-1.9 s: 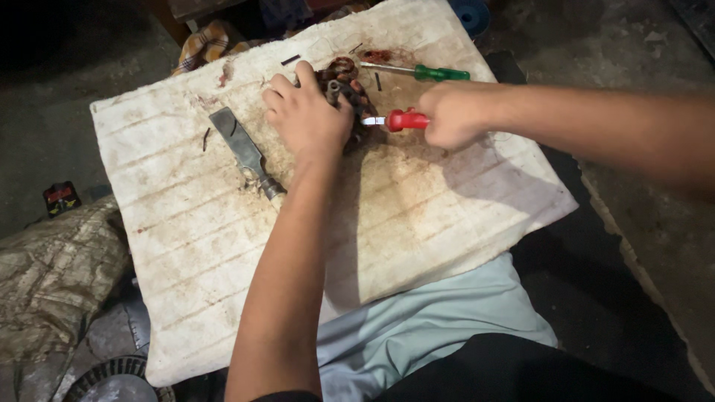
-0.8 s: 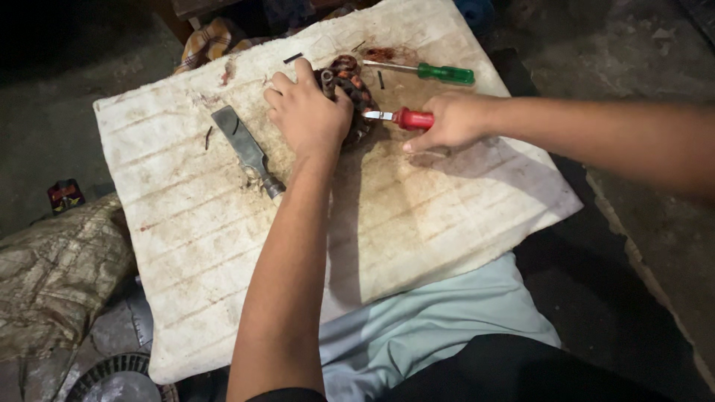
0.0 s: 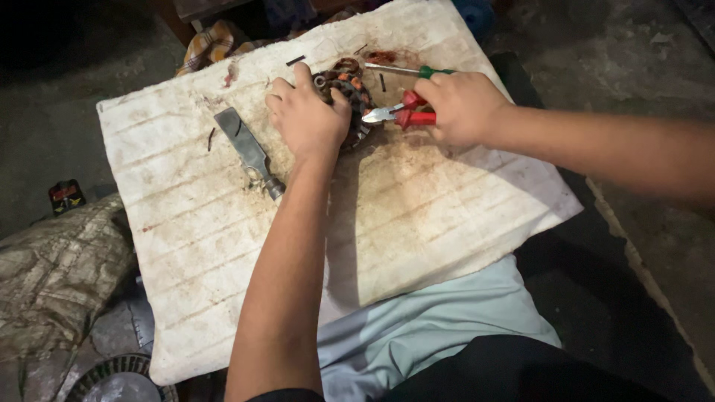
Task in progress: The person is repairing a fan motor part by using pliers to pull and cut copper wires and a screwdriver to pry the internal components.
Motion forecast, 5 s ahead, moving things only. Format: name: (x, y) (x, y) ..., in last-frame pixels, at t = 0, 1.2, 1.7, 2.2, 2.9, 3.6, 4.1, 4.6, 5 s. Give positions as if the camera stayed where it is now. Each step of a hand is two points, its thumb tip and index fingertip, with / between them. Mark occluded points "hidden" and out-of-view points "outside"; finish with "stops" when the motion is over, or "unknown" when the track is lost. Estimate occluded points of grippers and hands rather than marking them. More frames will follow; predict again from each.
red-handled cutting pliers: (411, 112) (408, 124) (409, 123) (406, 123) (409, 120) (409, 122) (409, 135) (428, 111) (427, 118)
right hand: (429, 126)/(420, 94) (415, 144)/(428, 133) (405, 146)/(431, 135) (415, 151)/(415, 122) (420, 134)/(425, 109) (410, 141)/(412, 116) (413, 150)/(413, 117) (419, 131)/(413, 121) (436, 140)/(421, 137)

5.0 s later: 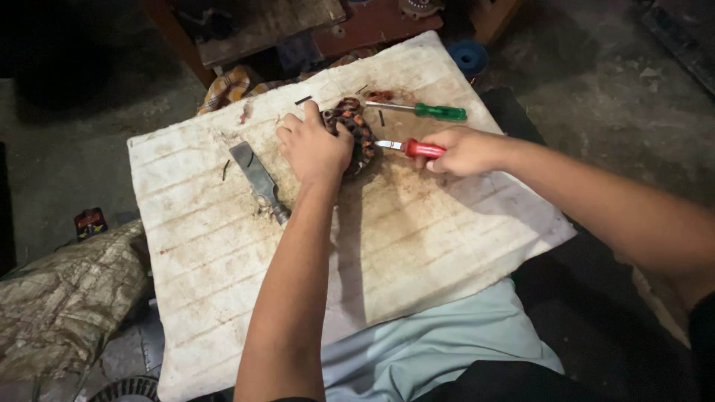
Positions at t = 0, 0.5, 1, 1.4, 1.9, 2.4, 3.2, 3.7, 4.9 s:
fan motor stator with shaft and copper windings: (345, 144) (347, 144) (342, 144) (336, 137) (324, 137) (337, 132) (339, 134) (327, 137) (335, 137)
red-handled cutting pliers: (421, 148) (407, 150) (428, 126) (435, 143) stops
left hand: (339, 126)/(314, 110) (342, 127)/(314, 109) (335, 126)/(308, 108) (324, 124)/(303, 114) (301, 129)/(295, 116) (315, 122)/(314, 102) (323, 128)/(315, 103) (310, 132)/(306, 106) (312, 131)/(310, 103)
right hand: (431, 169)/(418, 165) (417, 167)/(406, 160) (429, 147)/(416, 139) (398, 137)/(393, 117) (358, 148)/(351, 142) (372, 144)/(362, 133) (375, 145)/(357, 139) (364, 149)/(357, 140) (361, 145)/(356, 148)

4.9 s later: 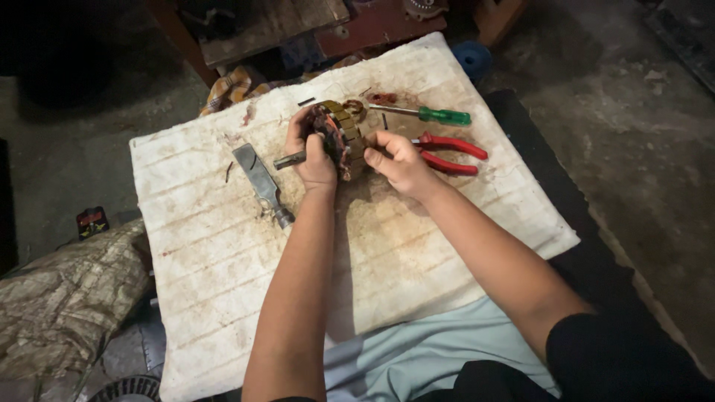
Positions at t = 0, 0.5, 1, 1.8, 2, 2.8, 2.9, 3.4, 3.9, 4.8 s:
bundle of copper wire: hidden hidden (372, 144) (368, 155) (375, 159) (372, 152) (371, 151) (369, 145) (375, 151) (371, 145)
right hand: (363, 150)/(358, 152) (371, 147)/(375, 143) (362, 148)/(367, 148) (382, 133)/(373, 144) (378, 138)/(378, 148) (369, 151)/(392, 159) (372, 153)/(391, 144) (380, 145)/(364, 129) (374, 139)/(379, 160) (381, 151)/(391, 146)

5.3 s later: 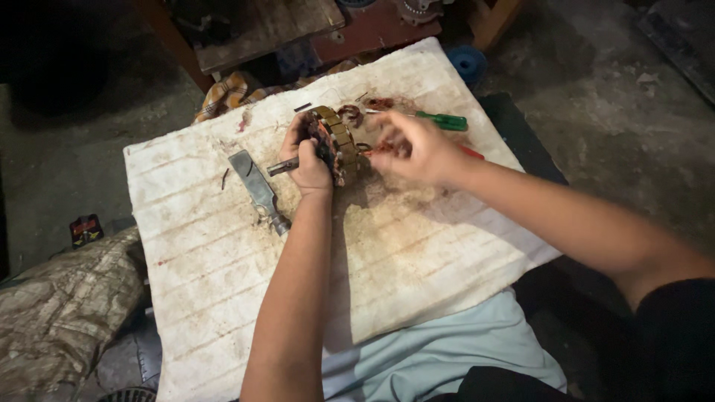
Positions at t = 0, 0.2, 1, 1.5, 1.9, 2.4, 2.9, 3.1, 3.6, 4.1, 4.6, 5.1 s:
bundle of copper wire: (374, 148) (369, 151) (370, 149) (367, 138) (367, 129) (364, 133) (362, 138) (361, 141) (376, 122) (368, 132) stops
left hand: (310, 141)/(308, 111) (310, 141)/(307, 111) (309, 142)/(307, 113) (310, 140)/(307, 112) (311, 142)/(307, 112) (310, 142)/(310, 111) (312, 141)/(313, 111) (313, 141)/(313, 112) (312, 142)/(311, 115) (312, 141)/(311, 113) (312, 139)/(312, 111) (331, 139)/(332, 113)
right hand: (378, 153)/(374, 140) (371, 165)/(369, 140) (371, 162)/(362, 151) (380, 125)/(374, 129) (380, 118)/(379, 140) (367, 110)/(374, 136) (347, 114)/(371, 134) (343, 119)/(367, 137) (360, 97)/(371, 120) (394, 122)/(380, 110) (413, 183)/(420, 138) (422, 172)/(429, 134)

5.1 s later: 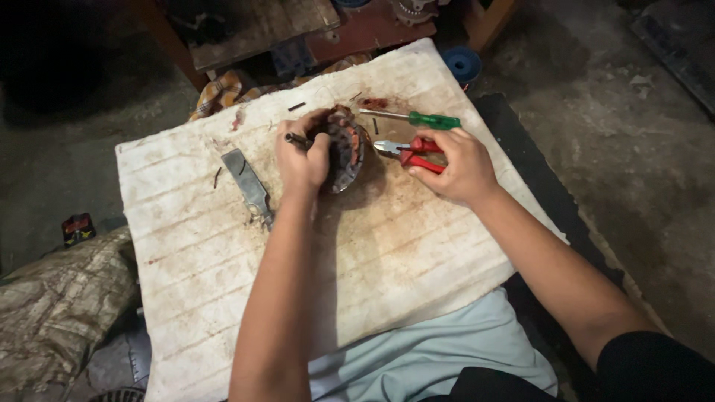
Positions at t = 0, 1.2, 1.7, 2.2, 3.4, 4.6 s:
fan motor stator with shaft and copper windings: (334, 151) (321, 159) stops
red-handled cutting pliers: (417, 154) (398, 172) (392, 179) (395, 178) stops
left hand: (320, 137)/(322, 111) (317, 135)/(311, 126) (317, 136)/(312, 127) (317, 136)/(310, 123) (318, 136)/(306, 121) (316, 136)/(304, 118)
right hand: (411, 171)/(418, 132) (407, 188)/(401, 183) (420, 192)/(389, 189) (405, 185)/(404, 187) (397, 182)/(412, 186) (394, 197)/(416, 199)

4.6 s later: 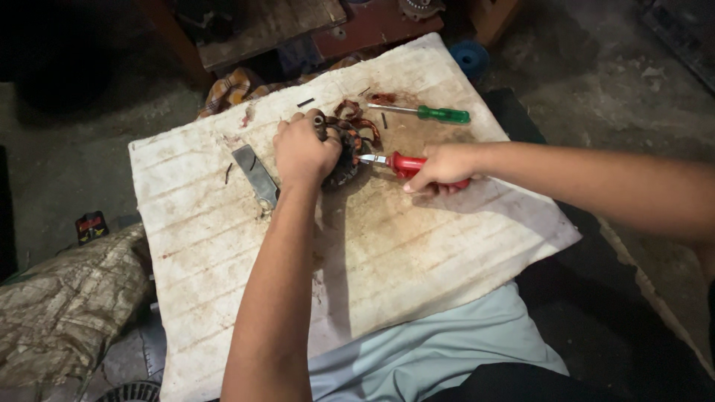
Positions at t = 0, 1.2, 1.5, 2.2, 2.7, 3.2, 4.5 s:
right hand: (406, 191)/(428, 193) (418, 184)/(427, 172) (411, 175)/(423, 161) (415, 181)/(419, 183) (412, 174)/(422, 174) (412, 173)/(423, 179) (416, 183)/(422, 168)

